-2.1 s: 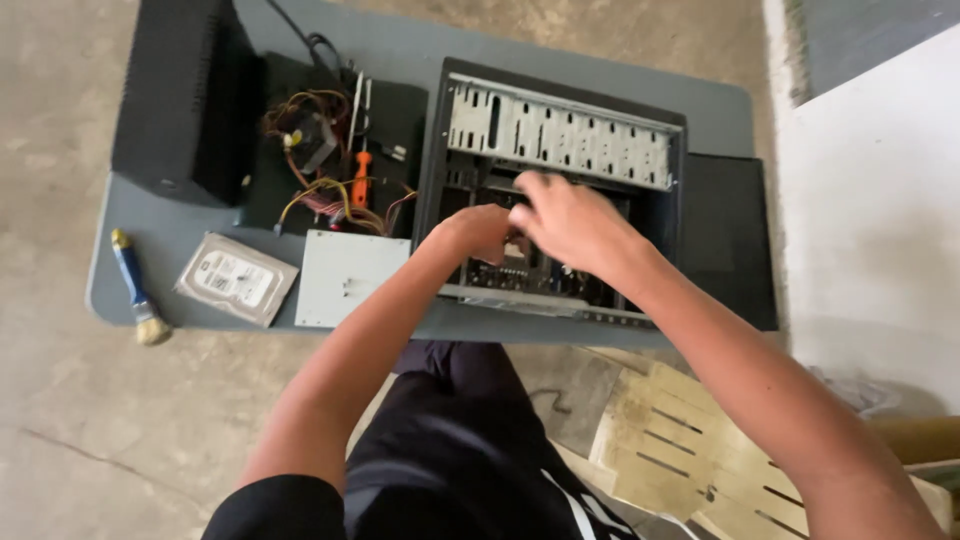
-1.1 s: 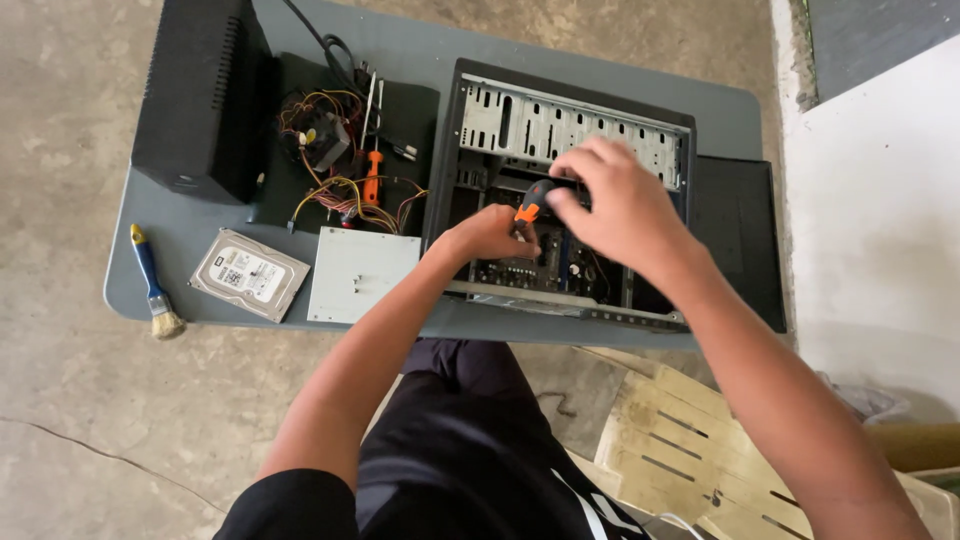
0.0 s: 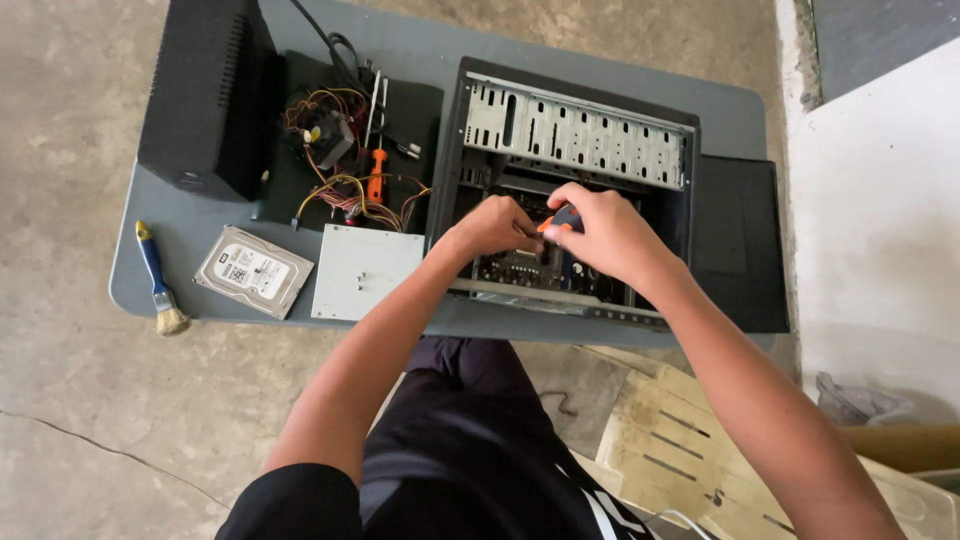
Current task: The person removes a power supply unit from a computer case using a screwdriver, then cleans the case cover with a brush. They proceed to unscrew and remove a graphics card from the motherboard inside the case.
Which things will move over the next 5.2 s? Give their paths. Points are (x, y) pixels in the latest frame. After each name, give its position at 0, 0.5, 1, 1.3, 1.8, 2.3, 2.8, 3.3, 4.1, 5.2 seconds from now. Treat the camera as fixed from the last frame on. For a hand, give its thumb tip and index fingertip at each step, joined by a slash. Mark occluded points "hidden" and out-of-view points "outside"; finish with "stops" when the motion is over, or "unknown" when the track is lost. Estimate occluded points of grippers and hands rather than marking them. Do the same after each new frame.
black and orange screwdriver: (549, 225) (620, 255) (630, 248) (613, 272) (621, 272) (572, 218) (568, 218) (562, 217) (544, 209) (571, 224)
left hand: (535, 248)/(539, 235) (535, 211)/(527, 228) (526, 233)/(500, 231) (516, 242)/(501, 247) (502, 236)/(490, 224) (497, 219)/(499, 220) (498, 218)/(500, 221) (498, 221)/(501, 222) (499, 225)/(494, 221) (499, 214)/(495, 218)
right hand: (554, 248)/(552, 214) (637, 262)/(649, 240) (665, 253)/(674, 243) (643, 277)/(655, 267) (644, 278)/(663, 267) (586, 213)/(604, 201) (580, 210)/(597, 198) (566, 208)/(590, 201) (550, 218)/(542, 192) (585, 242)/(578, 221)

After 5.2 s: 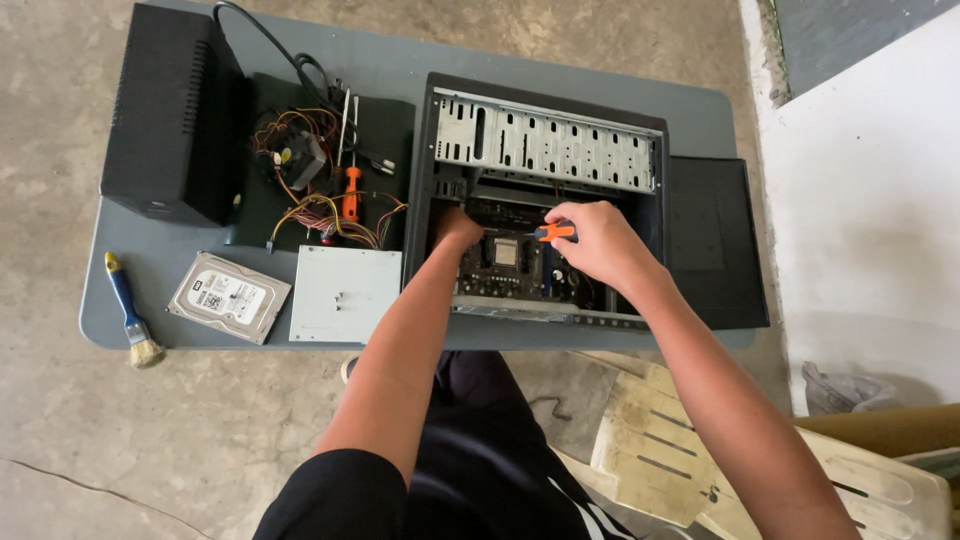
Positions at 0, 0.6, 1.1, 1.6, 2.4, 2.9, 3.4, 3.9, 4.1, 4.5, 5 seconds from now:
black and orange screwdriver: (543, 233) (556, 235) (558, 244) (584, 264) (572, 262) stops
left hand: (477, 224)/(473, 227) (478, 214)/(473, 220) (481, 210)/(485, 219) (488, 194)/(494, 206) (487, 195)/(493, 205) (478, 194)/(485, 205) (481, 192)/(487, 200) (475, 196)/(484, 201) (482, 197)/(490, 197) (479, 201)/(492, 196) (479, 203)/(498, 194)
right hand: (558, 249)/(550, 229) (577, 255)/(568, 234) (577, 262)/(571, 241) (610, 264)/(613, 260) (610, 252)/(601, 261) (607, 253)/(600, 261) (601, 253)/(598, 260) stops

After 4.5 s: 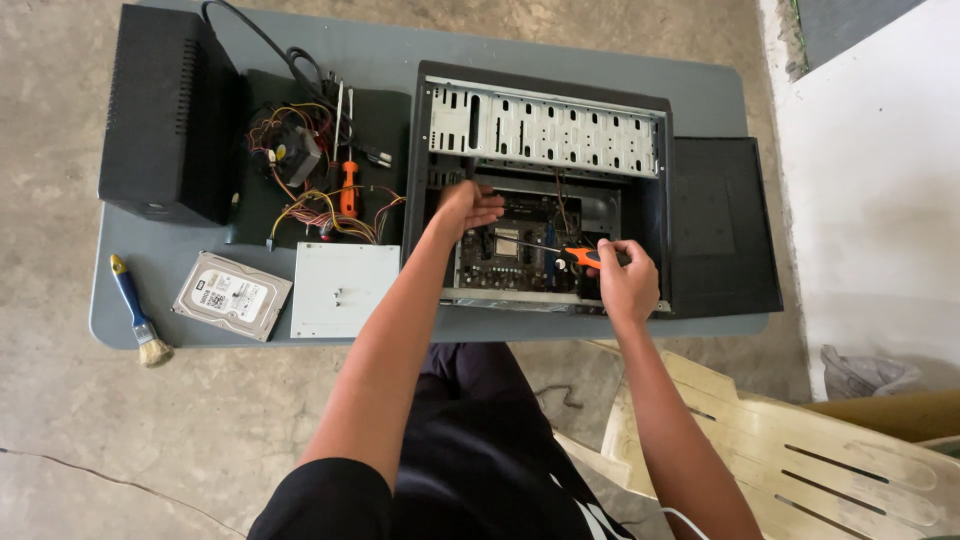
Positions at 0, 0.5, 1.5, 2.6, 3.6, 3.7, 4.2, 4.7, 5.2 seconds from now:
black and orange screwdriver: (569, 253) (568, 253) (569, 253) (578, 251) (640, 252) (611, 260) (574, 269) stops
small black plastic bracket: hidden hidden hidden (488, 244) (467, 239) (465, 238) (463, 238) (407, 267) (359, 292)
left hand: (479, 195)/(493, 190) (478, 198)/(499, 188) (477, 200)/(494, 184) (483, 228)/(472, 220) (475, 236)/(463, 249) (474, 235)/(460, 248) (475, 234)/(460, 247) (426, 231)/(427, 230) (365, 290)/(354, 297)
right hand: (601, 246)/(599, 251) (601, 247)/(599, 251) (602, 245)/(600, 251) (616, 244)/(612, 249) (561, 253)/(575, 243) (549, 258)/(560, 251) (526, 257)/(538, 249) (526, 262)/(536, 246) (519, 261)/(536, 250)

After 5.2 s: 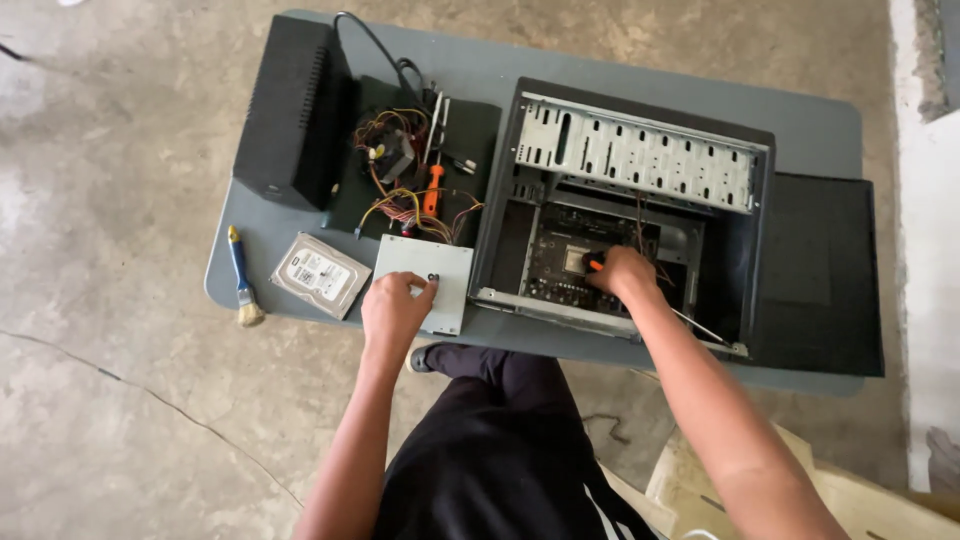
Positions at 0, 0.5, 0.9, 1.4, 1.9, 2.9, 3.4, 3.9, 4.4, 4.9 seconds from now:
black and orange screwdriver: (645, 294) (645, 293) (644, 295) (643, 294) (642, 293) (654, 276) (543, 351) (573, 355) (584, 350) (647, 376)
small black plastic bracket: (430, 287) (428, 292) (428, 292) (428, 292) (428, 292) (429, 284) (468, 276) (507, 298) (512, 302) (531, 352)
left hand: (436, 285)/(425, 290) (359, 281)/(376, 270) (350, 289)/(361, 261) (349, 287)/(363, 261) (395, 279)/(404, 264) (432, 294)/(422, 292) (451, 279)/(476, 295) (489, 294)/(517, 309) (498, 297)/(522, 314) (547, 366)/(519, 361)
right hand: (587, 278)/(606, 270) (591, 278)/(607, 268) (588, 280)/(604, 266) (590, 280)/(604, 263) (589, 281)/(605, 262) (591, 258)/(608, 261) (507, 332)/(511, 323) (529, 337)/(543, 336) (541, 346)/(549, 346) (599, 350)/(599, 348)

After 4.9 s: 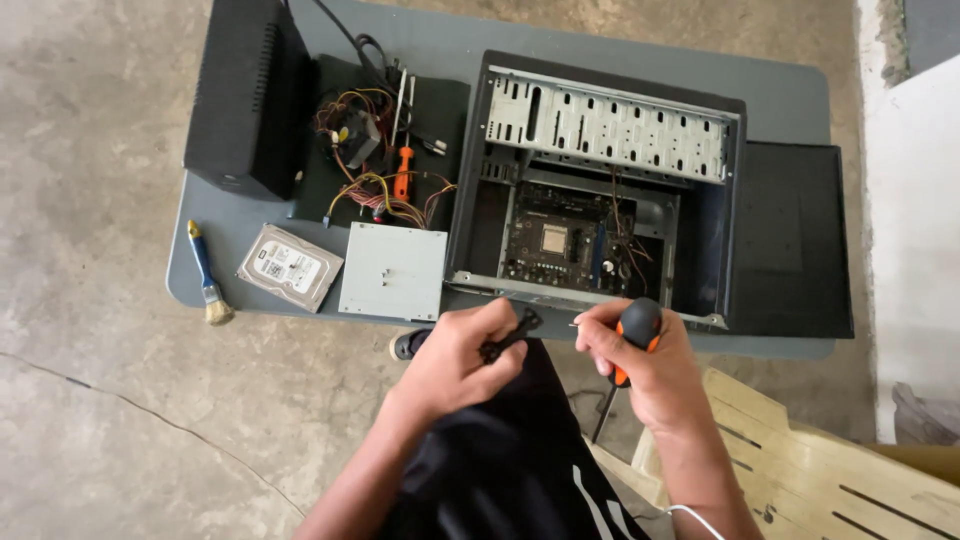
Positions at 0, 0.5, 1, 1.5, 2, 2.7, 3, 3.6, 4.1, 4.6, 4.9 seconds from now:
black and orange screwdriver: (627, 354) (599, 342) (587, 366) (566, 353) (555, 364) (621, 330) (633, 323) (633, 370) (818, 342) (777, 368) (797, 375)
small black plastic bracket: (510, 336) (517, 362) (518, 320) (497, 305) (513, 312) (558, 319) (559, 323) (603, 315) (693, 323) (740, 327) (739, 320)
left hand: (526, 350)/(498, 346) (535, 376)/(515, 367) (525, 325)/(534, 320) (490, 291)/(508, 321) (508, 303)/(560, 292) (563, 327)/(583, 336) (551, 332)/(564, 349) (586, 332)/(601, 305) (442, 283)/(451, 269) (366, 277)/(375, 270) (389, 267)/(396, 258)
right hand: (578, 330)/(578, 329) (539, 349)/(547, 339) (538, 337)/(535, 328) (519, 330)/(523, 316) (532, 351)/(533, 338) (561, 309)/(564, 309) (567, 310)/(580, 299) (606, 341)/(614, 322) (803, 332)/(813, 336) (737, 333)/(749, 338) (766, 336)/(772, 322)

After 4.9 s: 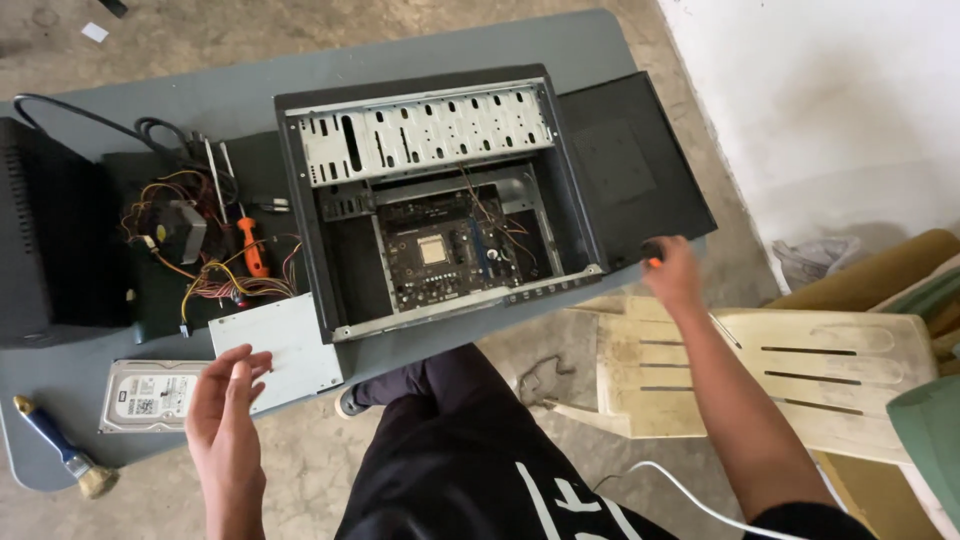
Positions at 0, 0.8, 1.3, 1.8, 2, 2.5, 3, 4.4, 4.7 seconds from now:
black and orange screwdriver: (682, 282) (518, 209) (505, 203) (498, 195) (496, 194) (499, 194) (489, 182) (476, 199) (448, 202)
left hand: (242, 365)/(251, 350) (406, 250)/(408, 238) (466, 255)/(464, 226) (461, 257)/(459, 226) (460, 255)/(458, 226) (463, 254)/(460, 225) (462, 255)/(459, 227) (478, 220)/(475, 214) (474, 213)/(472, 213)
right hand: (647, 259)/(647, 244) (507, 207)/(517, 201) (486, 204)/(497, 200) (478, 194)/(489, 196) (478, 194)/(490, 197) (482, 191)/(491, 193) (481, 167)/(494, 181) (481, 190)/(485, 194) (468, 181)/(460, 167)

